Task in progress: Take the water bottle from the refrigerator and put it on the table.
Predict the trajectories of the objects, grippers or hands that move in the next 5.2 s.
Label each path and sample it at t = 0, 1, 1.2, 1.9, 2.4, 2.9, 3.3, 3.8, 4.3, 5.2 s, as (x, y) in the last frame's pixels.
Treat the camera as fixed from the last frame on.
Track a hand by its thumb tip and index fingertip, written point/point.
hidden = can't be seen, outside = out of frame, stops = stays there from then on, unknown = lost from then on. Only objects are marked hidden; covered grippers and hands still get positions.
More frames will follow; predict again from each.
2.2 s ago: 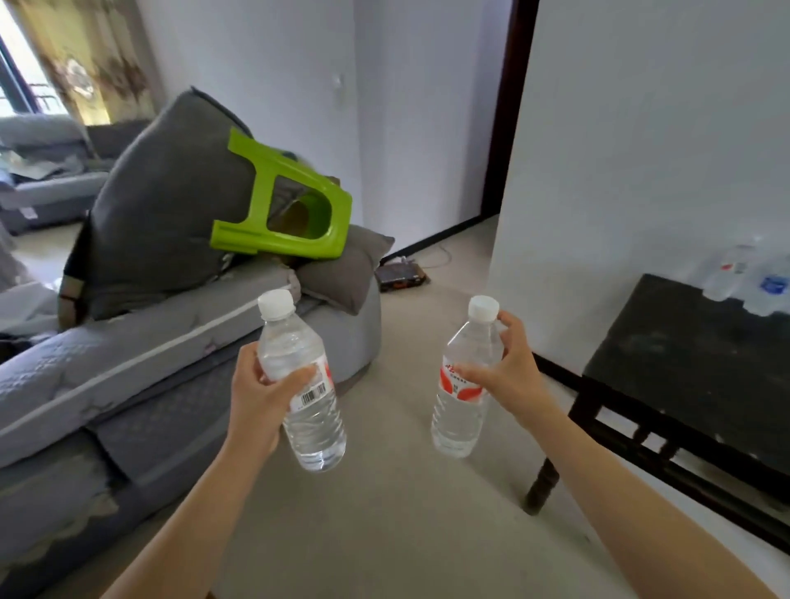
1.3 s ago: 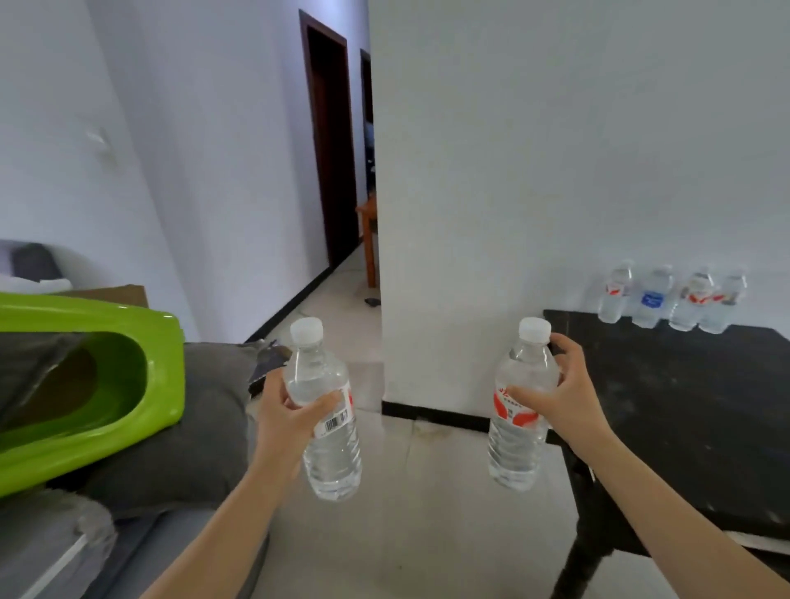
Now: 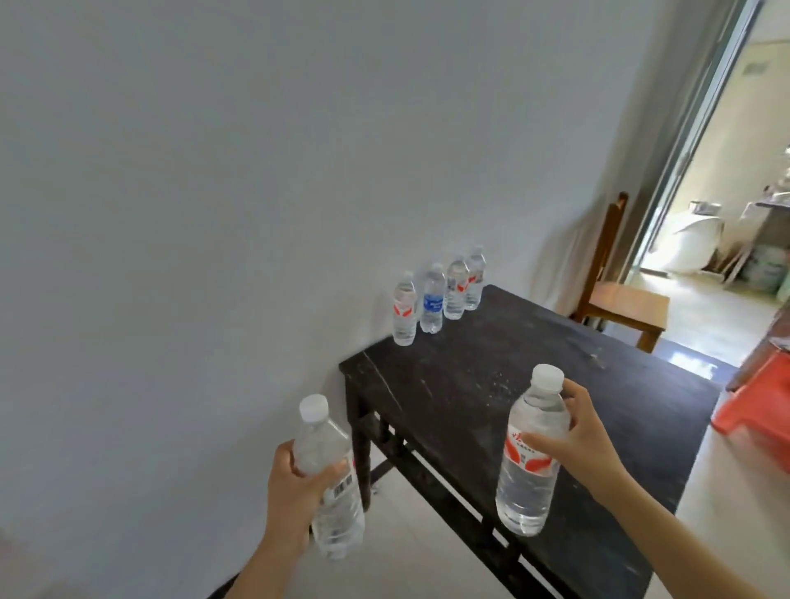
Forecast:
clear water bottle with red label: (330, 479) (412, 324) (417, 318) (423, 315) (427, 317) (432, 317) stops
clear water bottle with red label: (532, 452) (498, 337) (485, 318) (462, 305) stops
left hand: (353, 461)/(313, 441) (426, 325)/(408, 308) (431, 323)/(414, 306) (437, 321)/(417, 306) (442, 323)/(418, 309) (448, 324)/(425, 309) (446, 336)/(408, 323) (418, 340)/(392, 323) (434, 317)/(434, 313) (448, 444)/(504, 416)
right hand: (516, 435)/(546, 382) (486, 327)/(510, 303) (475, 311)/(497, 290) (454, 298)/(469, 280) (452, 304)/(464, 290) (452, 307)/(464, 294) (478, 326)/(496, 298) (506, 343)/(519, 315) (528, 347)/(539, 321) outside

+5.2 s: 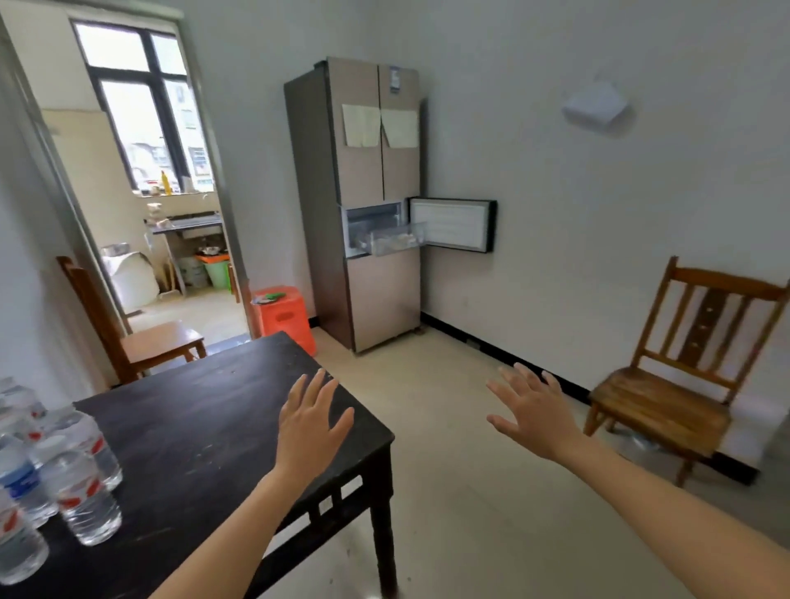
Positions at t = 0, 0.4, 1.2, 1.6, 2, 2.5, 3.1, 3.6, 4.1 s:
left hand: (351, 406)/(334, 377) (554, 442)/(527, 409) (603, 321)/(585, 304) (604, 307)/(589, 294) (592, 294)/(578, 284) (528, 274)/(516, 267) (490, 254)/(481, 249) (456, 233)/(447, 231) (414, 221)/(408, 220)
right hand: (495, 427)/(506, 418) (728, 497)/(724, 468) (728, 341)/(716, 317) (699, 322)/(689, 301) (667, 294)/(655, 283) (595, 284)/(584, 263) (539, 258)/(531, 245) (493, 244)/(485, 232) (447, 220)/(441, 210)

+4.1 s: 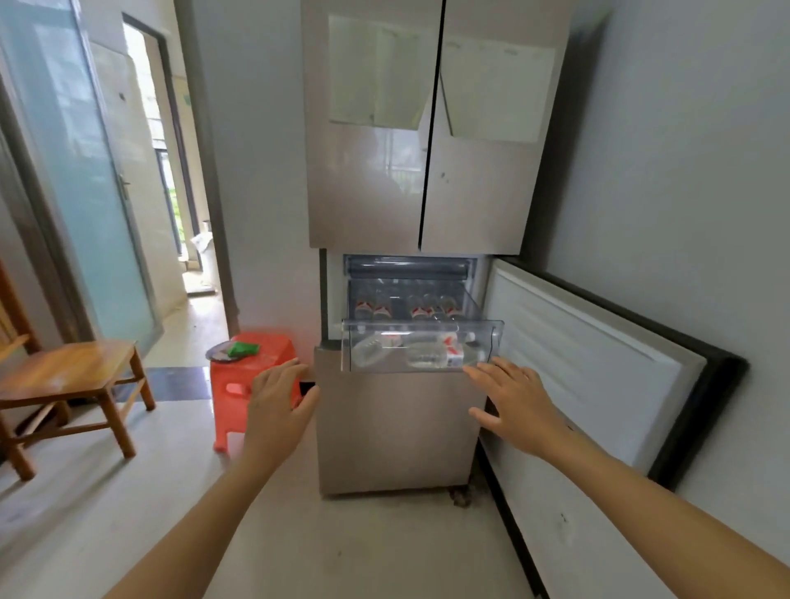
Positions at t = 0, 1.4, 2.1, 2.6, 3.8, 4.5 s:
clear water bottle with red label: (377, 346) (377, 346) (377, 346) (392, 350) (395, 355) (405, 316)
clear water bottle with red label: (432, 342) (432, 342) (432, 342) (433, 342) (467, 320) (468, 318)
left hand: (315, 385)/(309, 371) (384, 302)/(378, 303) (384, 319)/(376, 319) (405, 323)/(398, 322) (403, 339)/(408, 322) (416, 304)/(411, 274)
right hand: (468, 404)/(463, 358) (455, 318)/(454, 300) (445, 320)/(445, 317) (451, 334)/(447, 332) (462, 307)/(462, 302) (464, 306)/(466, 298)

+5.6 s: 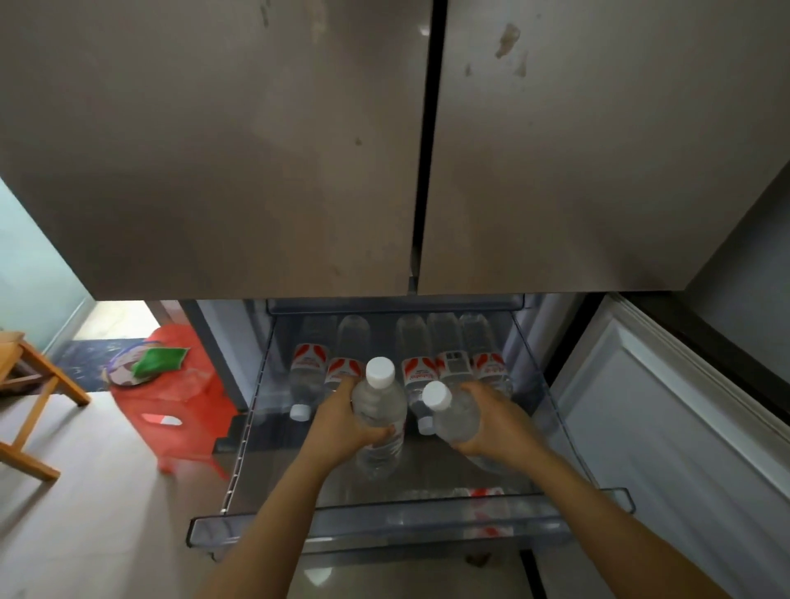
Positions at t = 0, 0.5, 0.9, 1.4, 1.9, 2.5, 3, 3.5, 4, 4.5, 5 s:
clear water bottle with red label: (379, 417) (385, 404) (442, 380) (336, 533) hidden hidden hidden hidden hidden hidden hidden
clear water bottle with red label: (464, 425) (544, 388) (646, 371) (564, 441) outside hidden hidden hidden hidden hidden hidden
left hand: (394, 426)/(372, 377) (410, 412)/(380, 361) (450, 350)/(430, 313) (338, 465)/(282, 436) unknown
right hand: (444, 439)/(453, 382) (526, 387)/(560, 329) (623, 357)/(675, 290) (540, 437)/(576, 347) outside unknown

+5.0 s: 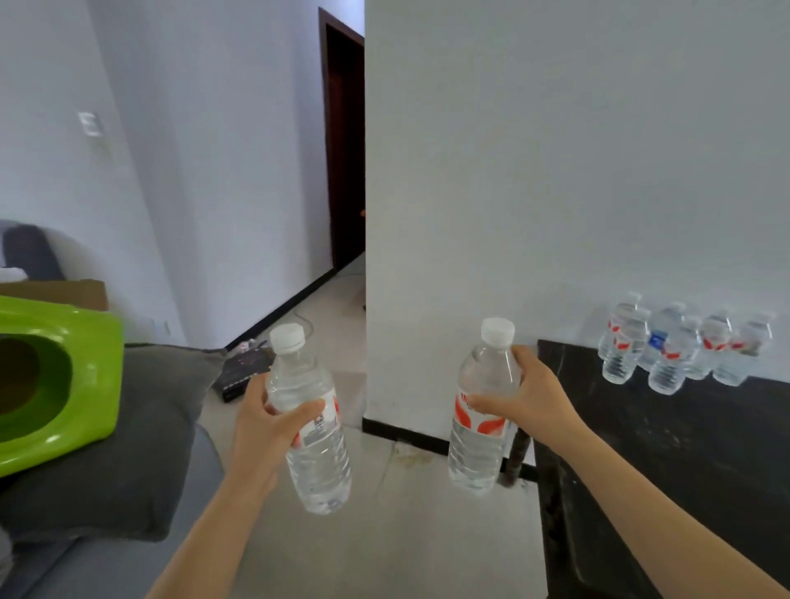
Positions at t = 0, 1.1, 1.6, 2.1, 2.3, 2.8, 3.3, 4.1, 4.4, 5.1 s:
clear water bottle with red label: (309, 421) (523, 349) (607, 354) (730, 338) (752, 330) (736, 369) (777, 383) outside stops
clear water bottle with red label: (484, 406) (586, 340) (674, 339) (732, 341) (743, 342) (754, 353) (777, 369) (736, 327) (732, 324) (722, 328)
left hand: (328, 404)/(297, 381) (534, 337)/(532, 325) (617, 349)/(621, 334) (734, 323)/(747, 310) (761, 314)/(765, 301) (739, 355)/(767, 349) (771, 364)/outside (747, 303)/(755, 303) (741, 297)/(747, 299) (730, 292)/(736, 293)
right hand: (464, 397)/(489, 349) (595, 365)/(635, 365) (676, 365)/(719, 373) (729, 382)/(782, 394) (740, 382)/outside (746, 394)/outside (760, 408)/outside (722, 351)/(764, 359) (717, 350)/(755, 353) (747, 402)/outside

